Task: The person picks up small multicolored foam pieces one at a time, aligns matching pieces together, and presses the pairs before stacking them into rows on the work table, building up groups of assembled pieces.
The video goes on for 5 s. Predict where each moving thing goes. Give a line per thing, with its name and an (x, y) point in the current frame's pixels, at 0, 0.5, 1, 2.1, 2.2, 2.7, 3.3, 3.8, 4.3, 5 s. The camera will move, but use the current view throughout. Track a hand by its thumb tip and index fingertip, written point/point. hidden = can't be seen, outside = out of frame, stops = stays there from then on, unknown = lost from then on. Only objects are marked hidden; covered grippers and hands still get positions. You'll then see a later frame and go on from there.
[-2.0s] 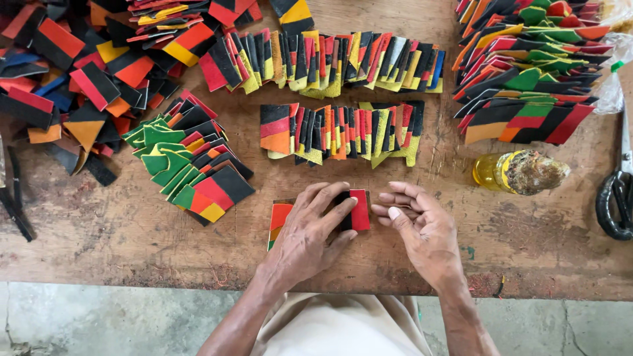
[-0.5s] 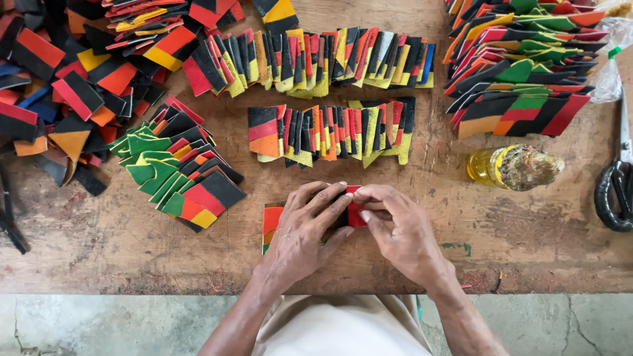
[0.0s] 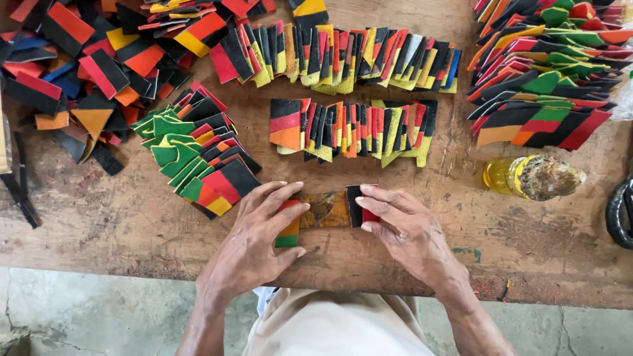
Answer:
orange, yellow and green foam piece: (288, 223) (289, 222) (292, 222) (337, 207) (337, 208) (337, 208) (339, 208) (339, 207) (338, 207) (335, 203)
left hand: (299, 251)/(303, 208) (289, 253)/(298, 204) (297, 240)/(301, 211) (333, 240)/(337, 183) (333, 243)/(337, 180) (335, 238)/(335, 177) (312, 219)/(304, 180) (342, 212)/(328, 194) (347, 210)/(340, 182) (343, 208)/(335, 181)
right hand: (366, 226)/(360, 199) (362, 227)/(357, 196) (364, 226)/(359, 193) (363, 227)/(357, 194) (363, 227)/(357, 194) (362, 228)/(356, 195) (362, 229)/(356, 194) (363, 227)/(357, 193) (365, 198)/(370, 180) (358, 203)/(362, 186)

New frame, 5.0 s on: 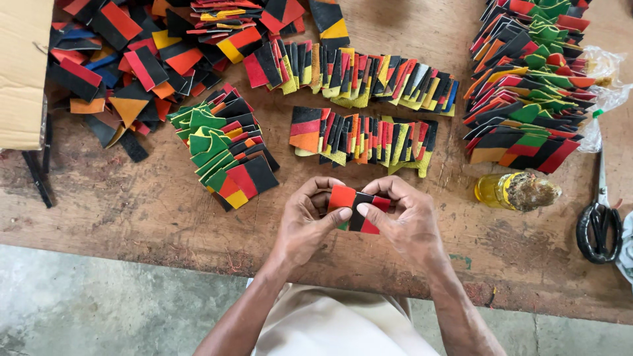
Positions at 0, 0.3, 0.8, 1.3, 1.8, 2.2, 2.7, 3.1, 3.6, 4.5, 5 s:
orange, yellow and green foam piece: (340, 208) (340, 206) (343, 206) (344, 210) (346, 213) (346, 215) (346, 216) (346, 217) (340, 221) (346, 208) (342, 205)
left hand: (349, 212)/(341, 187) (348, 210)/(343, 190) (349, 208)/(342, 189) (355, 212)/(346, 188) (350, 205)/(340, 177) (351, 206)/(341, 177) (351, 203)/(341, 173) (350, 203)/(341, 176) (347, 205)/(345, 186) (351, 212)/(350, 188) (349, 209)/(343, 183)

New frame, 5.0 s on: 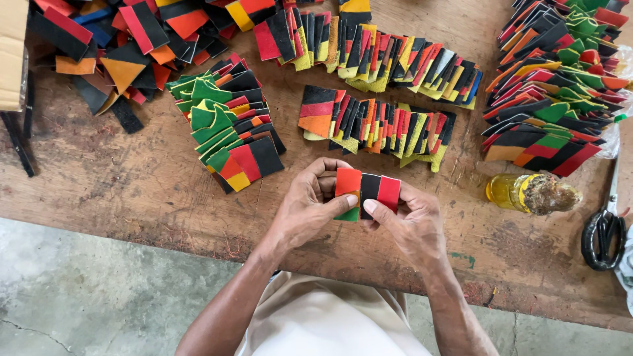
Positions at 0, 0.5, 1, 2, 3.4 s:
black and red foam piece: (380, 197) (382, 190) (382, 187) (382, 185) (265, 158)
orange, yellow and green foam piece: (347, 195) (350, 188) (350, 183) (350, 180) (239, 166)
left hand: (354, 200)/(349, 171) (354, 203)/(352, 173) (353, 205)/(349, 169) (353, 200)/(353, 182) (257, 189)/(228, 166)
right hand: (369, 204)/(368, 187) (372, 202)/(371, 183) (372, 206)/(370, 191) (364, 202)/(361, 184) (276, 168)/(278, 144)

